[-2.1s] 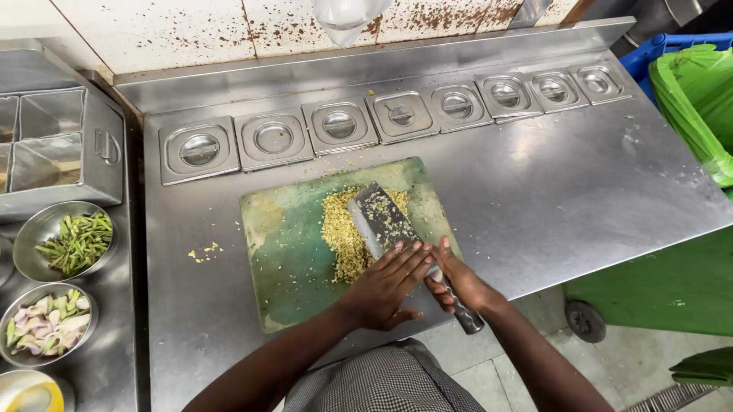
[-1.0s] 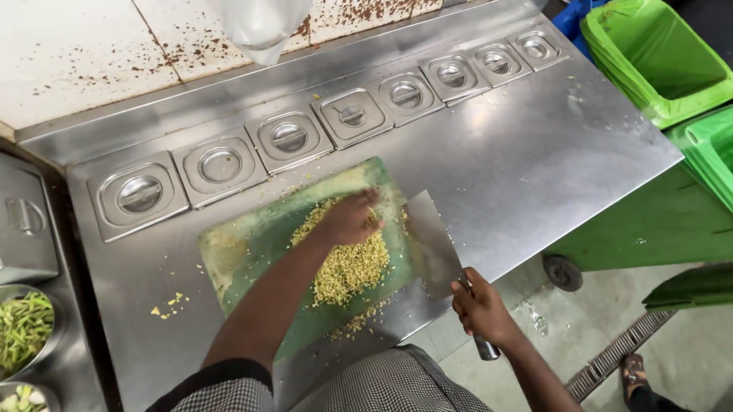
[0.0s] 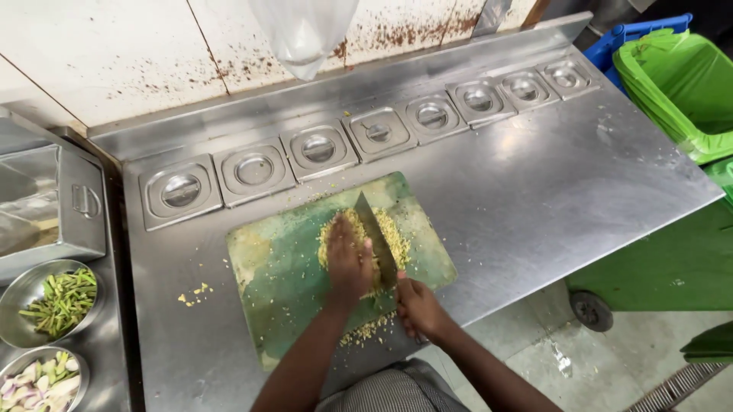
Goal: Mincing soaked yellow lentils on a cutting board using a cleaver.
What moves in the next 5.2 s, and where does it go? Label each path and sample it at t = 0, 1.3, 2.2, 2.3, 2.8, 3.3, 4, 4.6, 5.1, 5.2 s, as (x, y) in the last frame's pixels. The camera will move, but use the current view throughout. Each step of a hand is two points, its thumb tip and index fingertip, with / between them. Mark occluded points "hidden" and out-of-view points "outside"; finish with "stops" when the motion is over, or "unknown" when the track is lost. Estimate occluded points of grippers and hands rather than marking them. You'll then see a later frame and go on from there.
steel cleaver: (380, 247) (450, 276) (382, 251) (372, 259) (373, 258) (465, 279) (439, 251) (380, 249) (355, 257) (347, 265)
pile of minced yellow lentils: (362, 243) (367, 246) (348, 247) (348, 247) (348, 247) (359, 256) (352, 247) (353, 256) stops
left hand: (366, 243)/(344, 218) (380, 267)/(381, 223) (375, 236)/(359, 205) (372, 235)/(354, 205) (329, 213)/(319, 187) (400, 260)/(403, 228) (403, 258)/(406, 238) (348, 246)/(327, 225) (341, 238)/(320, 213) (338, 238)/(317, 214)
right hand: (404, 274)/(402, 302) (474, 315)/(452, 340) (393, 291)/(385, 319) (388, 296)/(380, 320) (393, 293)/(380, 320) (486, 324)/(466, 347) (456, 278)/(448, 304) (399, 287)/(397, 312) (375, 293)/(375, 324) (370, 295)/(370, 326)

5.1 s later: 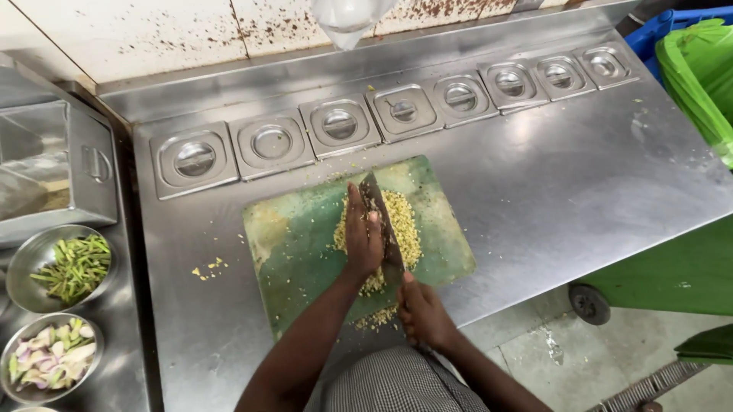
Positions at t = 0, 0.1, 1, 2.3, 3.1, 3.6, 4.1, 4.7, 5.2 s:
steel cleaver: (386, 235) (377, 242) (360, 249) (375, 255) (383, 243) (462, 251) (404, 247) (386, 245) (425, 236)
left hand: (374, 214)/(353, 186) (371, 214)/(349, 187) (338, 199)/(313, 174) (360, 212)/(341, 191) (350, 198)/(333, 173) (400, 262)/(391, 215) (380, 231)/(359, 207) (368, 212)/(347, 188) (352, 193)/(342, 164)
right hand: (405, 272)/(402, 303) (399, 275)/(397, 305) (383, 272)/(382, 301) (395, 277)/(397, 308) (413, 268)/(411, 297) (490, 283)/(481, 309) (428, 277)/(426, 308) (403, 275)/(401, 302) (464, 275)/(456, 308)

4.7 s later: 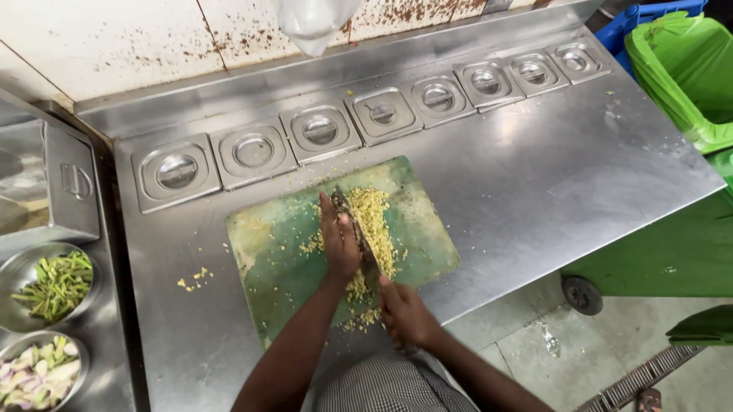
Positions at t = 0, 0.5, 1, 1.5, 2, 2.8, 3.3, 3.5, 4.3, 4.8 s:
steel cleaver: (364, 250) (403, 238) (436, 266) (397, 235) (368, 238) (352, 246) (400, 244) (437, 239) (397, 243) (364, 240)
pile of minced yellow lentils: (366, 235) (352, 236) (358, 240) (355, 230) (356, 239) (356, 239) (349, 252) (349, 244) (350, 242) (342, 237)
left hand: (344, 218)/(324, 196) (330, 201)/(319, 172) (380, 219)/(392, 186) (364, 273)/(356, 233) (361, 222)/(343, 194) (343, 213)/(328, 188) (355, 214)/(350, 186) (343, 276)/(355, 230) (343, 245)/(326, 213) (355, 234)/(339, 201)
right hand: (382, 278)/(382, 305) (442, 274)/(436, 308) (463, 304)/(449, 327) (418, 270)/(409, 299) (383, 270)/(383, 298) (360, 281)/(359, 304) (411, 319)/(405, 319) (445, 306)/(440, 318) (412, 290)/(423, 272) (370, 287)/(378, 277)

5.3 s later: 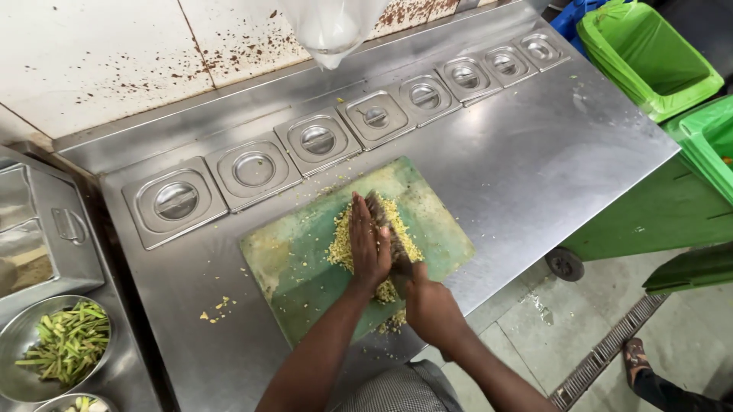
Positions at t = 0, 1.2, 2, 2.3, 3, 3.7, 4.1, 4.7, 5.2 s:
steel cleaver: (391, 240) (438, 246) (395, 245) (398, 243) (410, 217) (377, 243) (365, 242) (476, 249) (424, 232)
pile of minced yellow lentils: (372, 240) (380, 239) (392, 246) (392, 246) (389, 242) (379, 252) (379, 252) (376, 245) (387, 246)
left hand: (384, 227)/(359, 197) (407, 269)/(405, 227) (384, 223)/(359, 200) (389, 221)/(364, 196) (400, 271)/(391, 238) (361, 232)/(334, 215) (342, 221)/(314, 203) (427, 294)/(430, 260) (377, 248)/(356, 231)
right hand: (406, 288)/(411, 277) (443, 280)/(442, 277) (410, 283)/(415, 277) (411, 288)/(404, 276) (440, 241)/(437, 231) (403, 280)/(402, 267) (393, 269)/(387, 259) (490, 281)/(488, 280) (450, 278)/(447, 238)

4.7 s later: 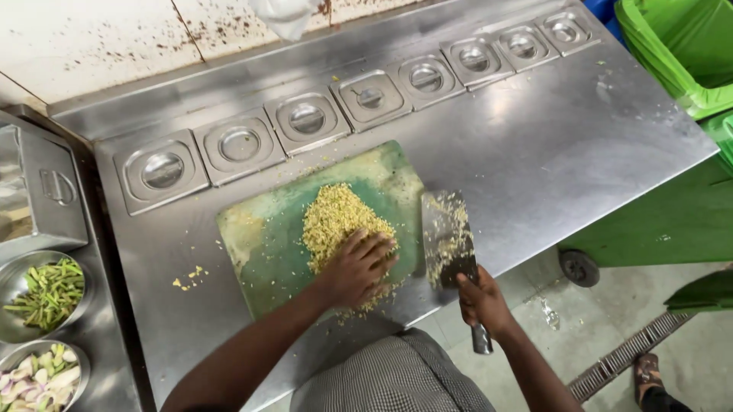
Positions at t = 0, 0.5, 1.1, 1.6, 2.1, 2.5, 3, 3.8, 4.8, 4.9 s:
steel cleaver: (450, 244) (389, 222) (349, 244) (341, 246) (400, 231) (403, 231) (358, 237) (352, 247) (361, 221) (350, 229)
left hand: (390, 285)/(398, 251) (340, 235)/(320, 216) (345, 228)/(318, 205) (333, 224)/(302, 201) (312, 190)/(304, 171) (366, 264)/(364, 226) (348, 226)/(319, 202) (344, 225)/(314, 194) (352, 225)/(327, 202) (351, 222)/(323, 198)
right hand: (459, 278)/(459, 277) (412, 272)/(412, 230) (379, 284)/(369, 237) (372, 290)/(359, 243) (421, 263)/(419, 253) (417, 270)/(420, 255) (386, 278)/(386, 265) (377, 280)/(379, 269) (381, 257)/(379, 214) (378, 271)/(367, 225)

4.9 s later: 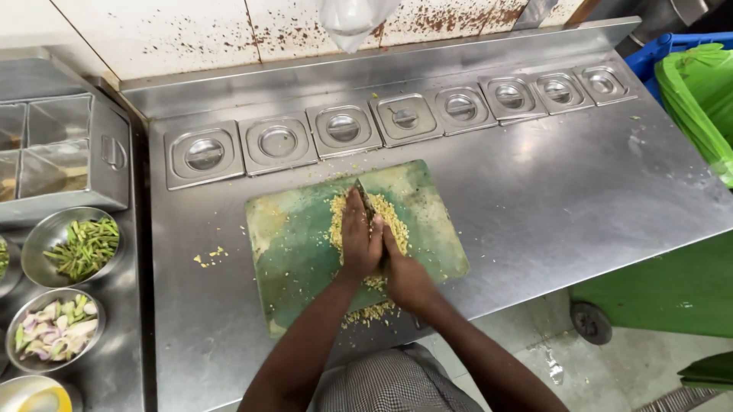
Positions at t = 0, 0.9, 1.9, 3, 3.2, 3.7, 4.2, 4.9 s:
steel cleaver: (376, 225) (387, 222) (435, 225) (383, 239) (383, 244) (392, 248) (394, 247) (384, 244)
small cluster of lentil bits: (208, 256) (208, 256) hidden (214, 236) (214, 234) hidden hidden hidden
left hand: (378, 219)/(355, 193) (337, 208)/(343, 194) (369, 145)/(372, 145) (215, 232)/(214, 227) (216, 228)/(213, 217) (203, 230)/(205, 222) (215, 221)/(212, 219) (207, 265)/(209, 254)
right hand: (395, 270)/(392, 225) (410, 265)/(416, 232) (440, 267)/(444, 273) (388, 286)/(393, 286) (390, 289)/(395, 289) (398, 296)/(403, 297) (398, 297)/(403, 300) (393, 294)/(396, 292)

